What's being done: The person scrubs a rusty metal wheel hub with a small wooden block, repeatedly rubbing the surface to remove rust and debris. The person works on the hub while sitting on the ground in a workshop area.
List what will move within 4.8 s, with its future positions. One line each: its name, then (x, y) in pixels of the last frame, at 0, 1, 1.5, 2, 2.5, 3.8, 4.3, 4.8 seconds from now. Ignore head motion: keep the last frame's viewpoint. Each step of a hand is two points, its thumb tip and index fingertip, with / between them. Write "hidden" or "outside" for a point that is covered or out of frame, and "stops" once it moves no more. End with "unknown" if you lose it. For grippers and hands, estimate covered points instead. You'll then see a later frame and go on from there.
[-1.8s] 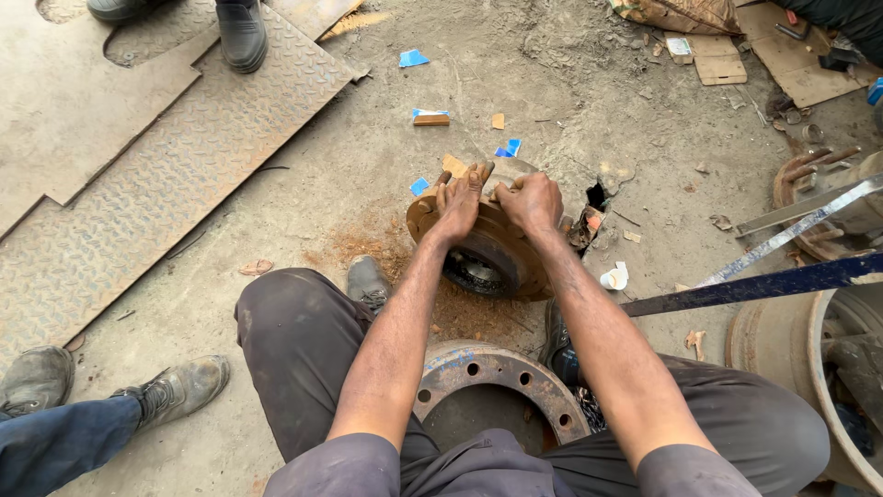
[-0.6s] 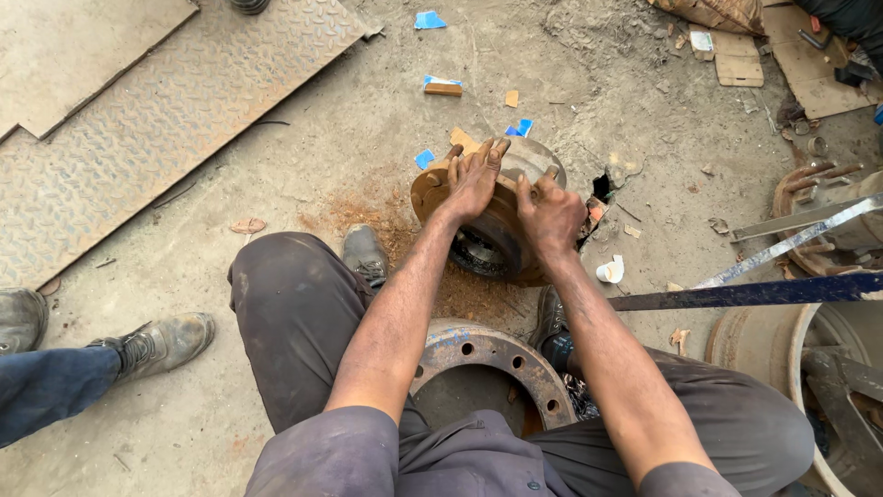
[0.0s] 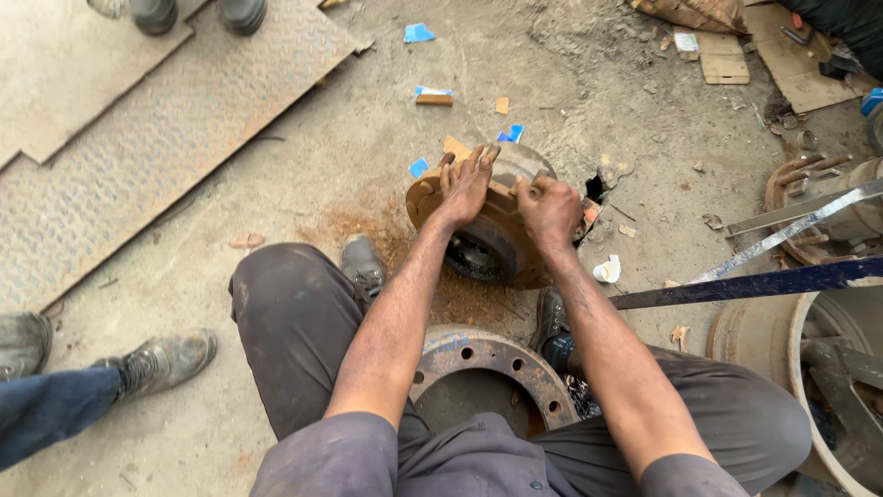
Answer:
small brown scrubbing block: (533, 185) (529, 205) (540, 205) (536, 180) hidden hidden (545, 208) hidden
left hand: (488, 166)/(494, 151) (488, 165)/(492, 153) (487, 167)/(493, 157) (451, 147)/(460, 132) (437, 146)/(452, 131) (447, 149)/(460, 136) (462, 155)/(467, 141) (498, 184)/(483, 155)
right hand: (527, 179)/(532, 197) (518, 192)/(528, 203) (534, 191)/(539, 203) (520, 186)/(527, 203) (505, 177)/(512, 195) (521, 195)/(533, 205) (530, 204)/(538, 229) (550, 231)/(552, 251)

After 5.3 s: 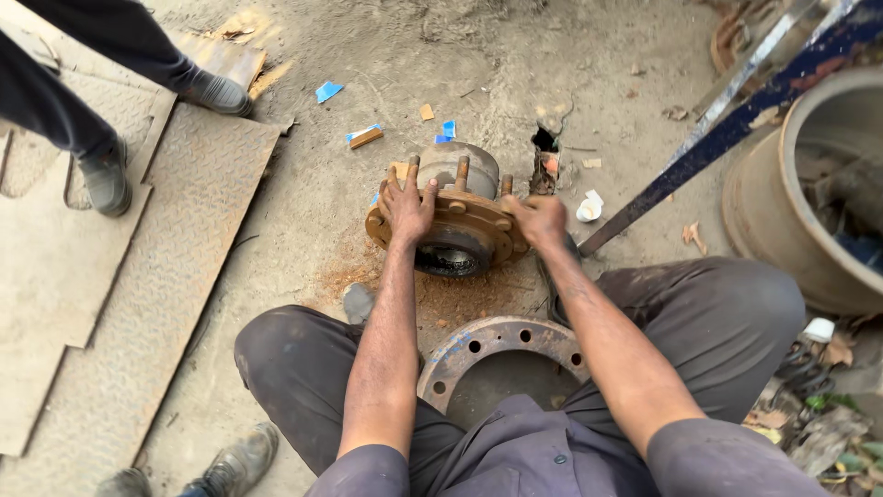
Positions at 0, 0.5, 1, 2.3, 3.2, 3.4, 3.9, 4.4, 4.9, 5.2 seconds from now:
small brown scrubbing block: hidden hidden hidden (528, 230) (532, 239) (531, 235) (532, 242) (527, 222) (510, 212) (512, 212)
left hand: (433, 182)/(413, 165) (434, 184)/(413, 167) (463, 206)/(433, 173) stops
right hand: (509, 198)/(526, 222) (500, 197)/(504, 214) (509, 198)/(512, 221) (538, 221)/(540, 239) (549, 234)/(545, 251) (545, 229)/(538, 248) (534, 240)/(530, 248) (534, 222)/(527, 236) (512, 214)/(512, 224) (512, 216)/(517, 206)

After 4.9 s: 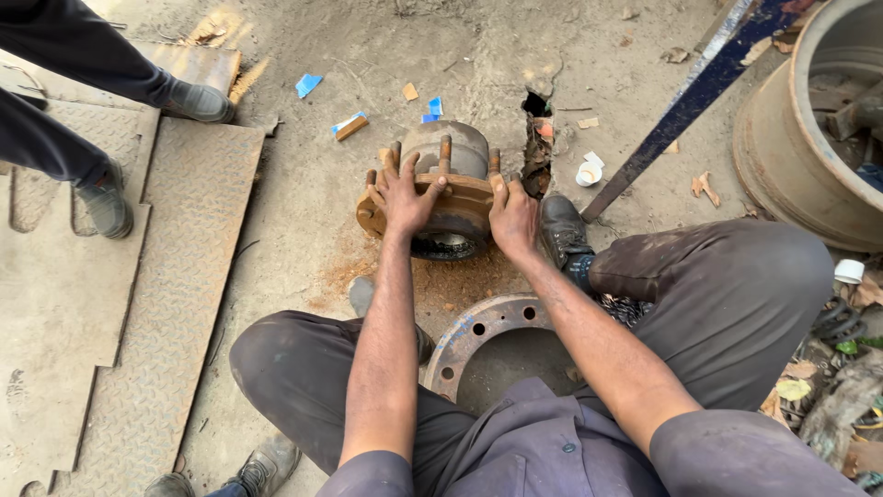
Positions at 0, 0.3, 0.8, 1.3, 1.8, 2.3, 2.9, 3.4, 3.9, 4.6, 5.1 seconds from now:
small brown scrubbing block: (498, 182) (498, 182) (490, 177) (490, 175) (483, 171) (450, 164) (410, 154) hidden hidden (363, 174) hidden
left hand: (446, 183)/(416, 154) (441, 183)/(416, 153) (440, 186)/(416, 154) (441, 186)/(417, 155) (439, 184)/(413, 154) (445, 165)/(437, 141) (407, 166)/(402, 158) (415, 176)/(405, 165) (375, 166)/(372, 160) (370, 184)/(365, 173) (371, 185)/(366, 177)
right hand: (500, 184)/(501, 194) (499, 187)/(503, 175) (487, 178)/(491, 170) (486, 177)/(490, 172) (479, 174)/(483, 170) (445, 170)/(438, 155) (459, 135)/(470, 117) (460, 154)/(476, 129) (467, 149)/(478, 128) stops

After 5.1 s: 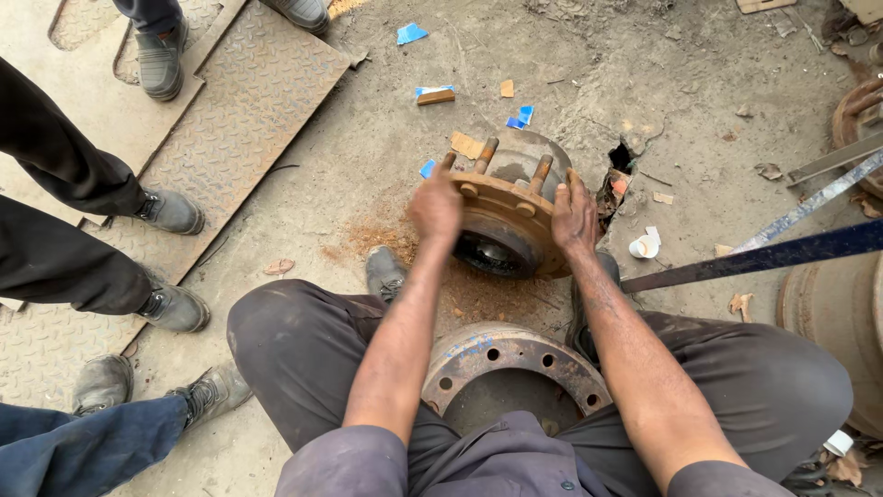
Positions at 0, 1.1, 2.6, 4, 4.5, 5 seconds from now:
left hand: (445, 176)/(442, 165) (433, 174)/(429, 165) (486, 187)/(486, 174) (486, 188)/(490, 178) (530, 196)/(530, 181) (515, 204)/(518, 191)
right hand: (563, 185)/(575, 168) (554, 184)/(559, 172) (554, 191)/(556, 179) (549, 194)/(548, 179) (560, 194)/(562, 179) (553, 191)/(555, 177)

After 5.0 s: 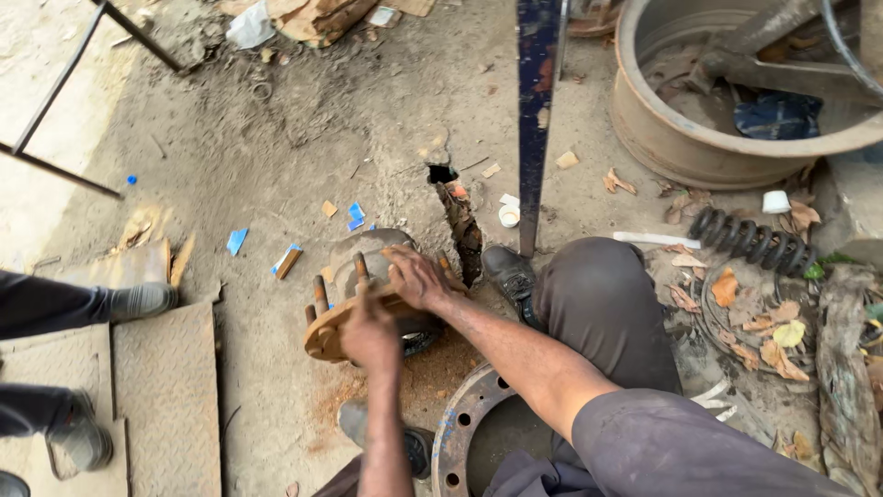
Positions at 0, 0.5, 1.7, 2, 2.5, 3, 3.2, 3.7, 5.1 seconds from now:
rusty metal wheel hub: (379, 297) (365, 303) (379, 308) (405, 304) (350, 342) (374, 306) (375, 313) (369, 315) (366, 322)
left hand: (368, 301)/(364, 289) (294, 319)/(288, 306) (324, 311)/(310, 295) (360, 307)/(346, 284) (330, 343)/(324, 326) (305, 308)/(293, 297) (349, 316)/(346, 298) (333, 318)/(331, 306) (309, 346)/(309, 340)
right hand: (393, 265)/(390, 252) (393, 267)/(386, 253) (404, 270)/(397, 254) (427, 264)/(420, 250) (262, 213)/(275, 138) (390, 262)/(400, 232) (394, 269)/(406, 241) (389, 269)/(398, 244) (383, 269)/(389, 247)

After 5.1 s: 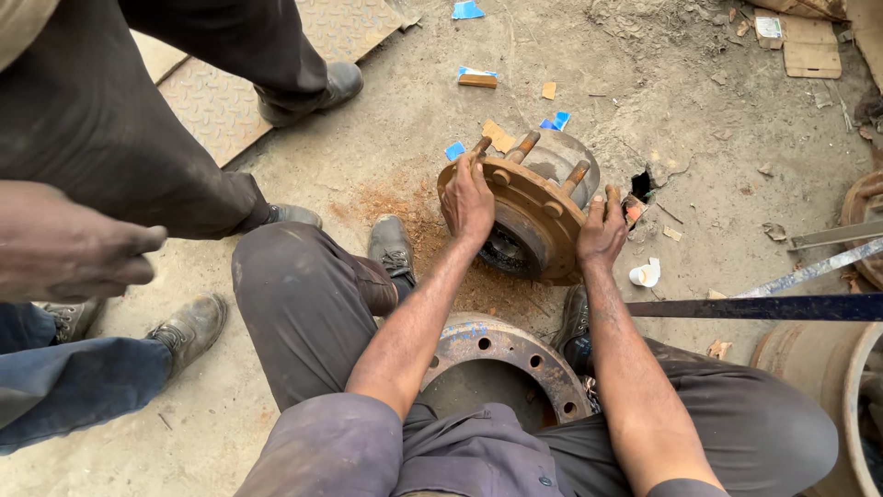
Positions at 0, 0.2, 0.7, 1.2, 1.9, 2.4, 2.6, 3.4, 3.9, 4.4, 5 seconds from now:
small brown scrubbing block: (476, 156) (478, 172) (488, 173) (505, 185) (488, 192) (501, 188) (502, 189) (493, 191) (495, 193) (524, 199) (504, 189)
left hand: (474, 169)/(475, 164) (479, 176)/(481, 184) (489, 177)/(489, 184) (507, 190)/(501, 193) (487, 198)/(485, 200) (502, 196)/(498, 197) (499, 196)/(498, 202) (488, 189)/(494, 203) (490, 189)/(495, 202) (521, 198)/(520, 210) (501, 196)/(495, 195)

